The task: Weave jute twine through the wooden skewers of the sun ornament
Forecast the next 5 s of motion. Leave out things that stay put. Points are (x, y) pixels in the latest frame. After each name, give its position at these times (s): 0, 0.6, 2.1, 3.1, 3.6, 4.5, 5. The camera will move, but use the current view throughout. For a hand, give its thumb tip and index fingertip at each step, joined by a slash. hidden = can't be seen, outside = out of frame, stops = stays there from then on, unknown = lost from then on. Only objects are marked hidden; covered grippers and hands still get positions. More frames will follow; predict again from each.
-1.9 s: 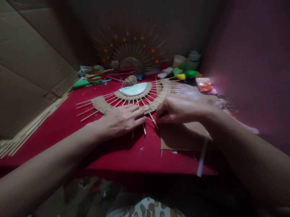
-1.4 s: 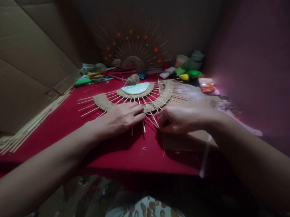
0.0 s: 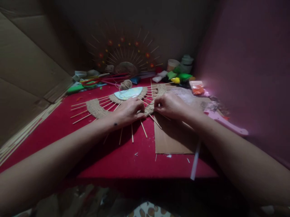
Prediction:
woven skewer sun ornament: (128, 102) (128, 102) (127, 101) (126, 101) (126, 103) (124, 103) (121, 104)
jute twine strand: (153, 107) (162, 112) (167, 111) (163, 103) (165, 103) (171, 85) (180, 85)
left hand: (145, 114)/(143, 113) (147, 115)/(147, 103) (144, 115)/(142, 110) (145, 115)/(143, 109) (156, 111)/(148, 107) (151, 113)/(144, 106) (145, 119)/(139, 114)
right hand: (157, 108)/(155, 110) (166, 112)/(169, 114) (175, 109)/(173, 113) (166, 99)/(166, 101) (164, 100)/(169, 101) (175, 82)/(174, 84) (179, 73)/(181, 81)

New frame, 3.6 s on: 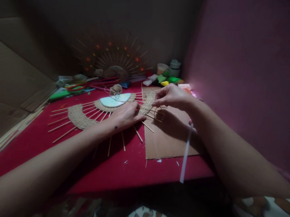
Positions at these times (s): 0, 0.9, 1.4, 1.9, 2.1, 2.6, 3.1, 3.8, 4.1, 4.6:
woven skewer sun ornament: (116, 109) (113, 109) (110, 110) (108, 110) (108, 110) (108, 110) (107, 110) (108, 110) (106, 106) (107, 107)
jute twine strand: (155, 108) (159, 90) (168, 90) (169, 88) (161, 90) (141, 117) (143, 118) (148, 120) (154, 122) (153, 109)
left hand: (146, 116)/(138, 112) (142, 118)/(135, 111) (135, 125)/(130, 120) (133, 125)/(128, 119) (133, 125)/(128, 119) (133, 126)/(128, 120) (134, 122)/(128, 120) (133, 122)/(128, 118) (131, 117)/(127, 113) (131, 118)/(127, 114)
right hand: (153, 105)/(158, 106) (163, 87)/(162, 89) (166, 79)/(169, 86) (177, 84)/(170, 84) (168, 91)/(159, 90) (145, 114)/(142, 116) (146, 116)/(147, 118) (153, 116)/(153, 119) (158, 118)/(159, 121) (159, 106)/(158, 110)

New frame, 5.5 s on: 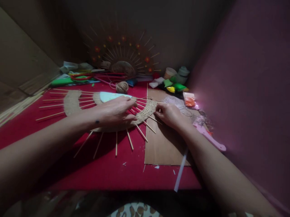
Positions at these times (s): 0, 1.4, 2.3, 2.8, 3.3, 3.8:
woven skewer sun ornament: (114, 104) (112, 108) (112, 109) (112, 111) (113, 111) (111, 108)
jute twine strand: (155, 111) (164, 106) (166, 105) (164, 102) (159, 104) (164, 110)
left hand: (136, 117)/(136, 112) (147, 116)/(142, 110) (147, 118)/(141, 113) (148, 124)/(144, 116) (146, 123)/(142, 116) (146, 117)/(142, 112)
right hand: (157, 112)/(155, 113) (169, 107)/(167, 108) (169, 106)/(169, 107) (170, 102)/(168, 103) (165, 107)/(163, 109) (166, 112)/(161, 113)

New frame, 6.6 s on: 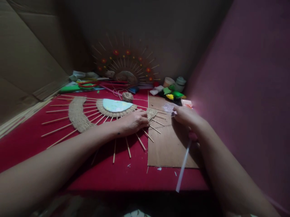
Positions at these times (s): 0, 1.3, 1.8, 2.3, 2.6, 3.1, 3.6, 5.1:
jute twine strand: (171, 113) (157, 113) (156, 113) (158, 110) (155, 117) (150, 124) (149, 130) (167, 141)
left hand: (150, 124)/(144, 128) (144, 118)/(141, 125) (142, 122)/(136, 128) (145, 127)/(139, 134) (145, 128)/(136, 136) (145, 131)/(141, 139) (150, 146)/(150, 153) (180, 167)/(175, 172)
right hand: (176, 115)/(174, 113) (161, 112)/(159, 112) (158, 112)/(157, 112) (161, 110)/(158, 110) (160, 118)/(156, 118) (157, 122)/(153, 122) (159, 121)/(153, 119) (155, 122)/(154, 121)

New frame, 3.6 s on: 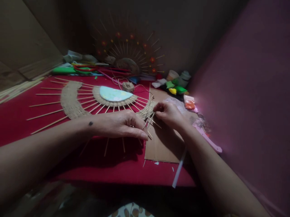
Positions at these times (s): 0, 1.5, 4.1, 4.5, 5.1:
jute twine strand: (149, 122) (167, 135) hidden (129, 106) (140, 121)
left hand: (149, 138)/(148, 147) (179, 164)/(173, 168) unknown

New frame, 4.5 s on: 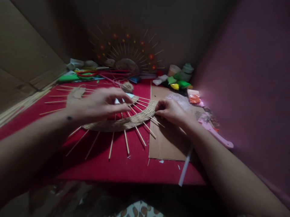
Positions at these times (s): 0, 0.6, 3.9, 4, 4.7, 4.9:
jute twine strand: (129, 106) (141, 120) (115, 136) (116, 136) (116, 154) (110, 154)
left hand: (128, 106)/(128, 103) (141, 121)/(136, 126) unknown
right hand: (157, 113)/(156, 113) (158, 111)/(156, 112) (124, 139)/(121, 137) (125, 139)/(122, 136) (127, 138)/(125, 139) (131, 136)/(129, 138)

